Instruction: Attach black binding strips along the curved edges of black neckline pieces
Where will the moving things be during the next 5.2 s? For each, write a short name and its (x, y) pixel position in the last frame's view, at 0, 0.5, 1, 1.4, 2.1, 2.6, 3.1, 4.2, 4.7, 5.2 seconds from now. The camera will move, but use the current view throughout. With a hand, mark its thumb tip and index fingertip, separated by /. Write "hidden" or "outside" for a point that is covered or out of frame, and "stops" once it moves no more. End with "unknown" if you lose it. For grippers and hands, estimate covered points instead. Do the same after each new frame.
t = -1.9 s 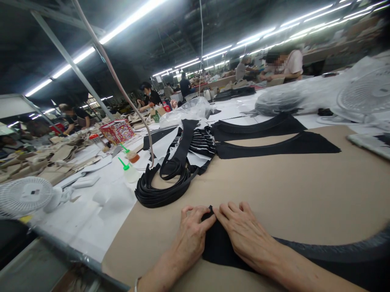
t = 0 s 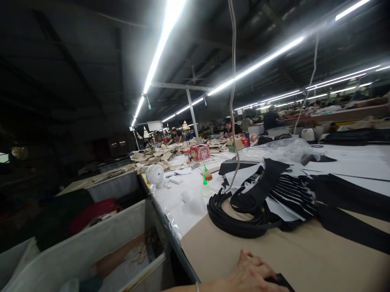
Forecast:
black curved neckline piece with binding: (284, 283) outside outside outside outside outside outside outside outside outside

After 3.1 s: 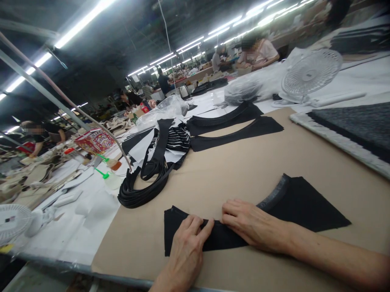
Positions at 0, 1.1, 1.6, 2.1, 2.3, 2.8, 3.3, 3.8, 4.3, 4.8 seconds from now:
black curved neckline piece with binding: (241, 229) (243, 232) (243, 235) (245, 237) (246, 238) (249, 239) (251, 239) (253, 240) (243, 240) (242, 240)
left hand: (199, 233)/(214, 219) (208, 236)/(219, 224) (208, 237)/(221, 226) (225, 231)/(238, 227) (226, 230)/(240, 227) (233, 239)/(244, 226) (234, 248)/(244, 226) (235, 256)/(242, 230) (202, 239)/(209, 223) (177, 232)/(187, 223)
right hand: (228, 224)/(229, 231) (233, 227)/(232, 233) (239, 231)/(236, 224) (249, 229)/(243, 224) (252, 227)/(244, 225) (255, 226)/(254, 233) (260, 230)/(256, 236) (261, 229)/(249, 233) (262, 234)/(246, 236) (247, 231)/(236, 227)

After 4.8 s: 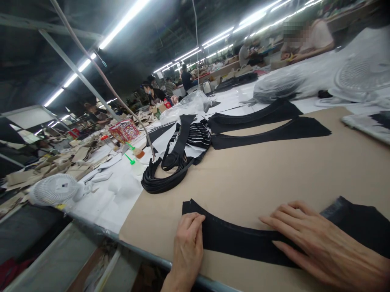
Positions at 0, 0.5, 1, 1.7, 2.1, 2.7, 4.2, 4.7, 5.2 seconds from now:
black curved neckline piece with binding: (268, 247) (250, 246) (246, 245) stops
left hand: (196, 223)/(206, 217) (197, 229)/(205, 216) stops
right hand: (275, 239)/(261, 231) (214, 217)/(209, 220) (213, 215)/(211, 222) (210, 211)/(204, 215) (224, 223)/(202, 215) (218, 214)/(204, 213) (207, 207)/(210, 215) (209, 206)/(213, 211) (209, 215)/(207, 217)

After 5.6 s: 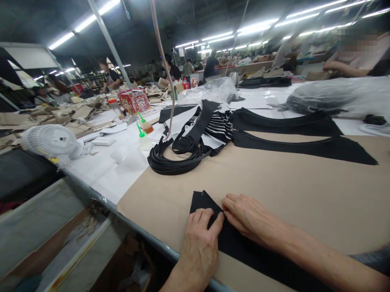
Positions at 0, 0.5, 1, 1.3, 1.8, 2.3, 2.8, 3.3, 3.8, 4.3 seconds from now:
black curved neckline piece with binding: (274, 263) (274, 261) (274, 263) (275, 263) (273, 263) (274, 265) (274, 264) (276, 262) (288, 267) (272, 264)
left hand: (212, 227)/(224, 214) (213, 228)/(224, 214) (212, 228)/(223, 215) (211, 227)/(221, 215) (209, 227)/(220, 218) (210, 227)/(222, 219) (211, 228)/(222, 220) (211, 227)/(221, 218) (212, 226)/(223, 220) (203, 215)/(209, 210)
right hand: (228, 211)/(228, 217) (228, 210)/(236, 216) (232, 211)/(223, 216) (240, 221)/(221, 217) (246, 238)/(222, 221) (238, 226)/(219, 216) (237, 222)/(217, 213) (256, 225)/(227, 214) (267, 231)/(237, 210) (315, 277)/(295, 250)

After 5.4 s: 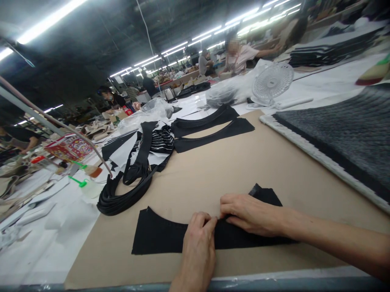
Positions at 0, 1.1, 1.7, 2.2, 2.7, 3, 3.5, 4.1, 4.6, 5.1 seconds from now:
black curved neckline piece with binding: (206, 237) (212, 235) (212, 236) (212, 237) (214, 239) (214, 238) (214, 238) (215, 238) (215, 238) (220, 238)
left hand: (209, 227)/(222, 221) (213, 232)/(227, 217) (218, 233)/(232, 219) (220, 237)/(234, 217) (233, 220)/(241, 211) (236, 219)/(249, 212) (239, 232)/(246, 211) (239, 230)/(250, 211) (241, 229)/(250, 209) (251, 210)/(263, 201)
right hand: (230, 219)/(225, 225) (242, 214)/(241, 221) (245, 216)/(247, 222) (246, 215)/(248, 222) (253, 216)/(246, 210) (257, 211)/(253, 212) (259, 210)/(263, 214) (265, 207)/(264, 212) (269, 210)/(269, 214) (270, 207)/(266, 203)

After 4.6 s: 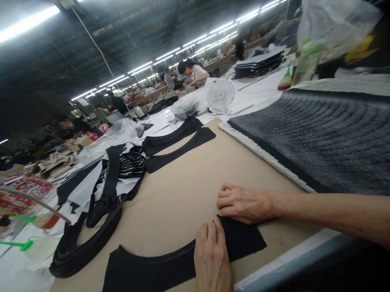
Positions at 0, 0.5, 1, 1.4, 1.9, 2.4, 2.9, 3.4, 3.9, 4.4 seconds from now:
black curved neckline piece with binding: (185, 264) (188, 263) (188, 262) (189, 261) (190, 259) (189, 260) (190, 258) (190, 259) (187, 264) (181, 273)
left hand: (211, 243)/(217, 218) (216, 220)/(224, 208) (219, 231)/(224, 212) (218, 230)/(224, 209) (221, 226)/(226, 206) (225, 224)/(230, 207) (227, 225)/(231, 207) (225, 226)/(228, 207) (218, 231)/(223, 212) (201, 238)/(206, 220)
right hand: (229, 216)/(230, 220) (229, 212)/(226, 210) (229, 208)/(230, 211) (231, 205)/(229, 207) (234, 201)/(229, 207) (242, 194)/(222, 196) (242, 208)/(224, 205) (250, 205)/(227, 196) (243, 205)/(225, 200) (237, 221)/(219, 208)

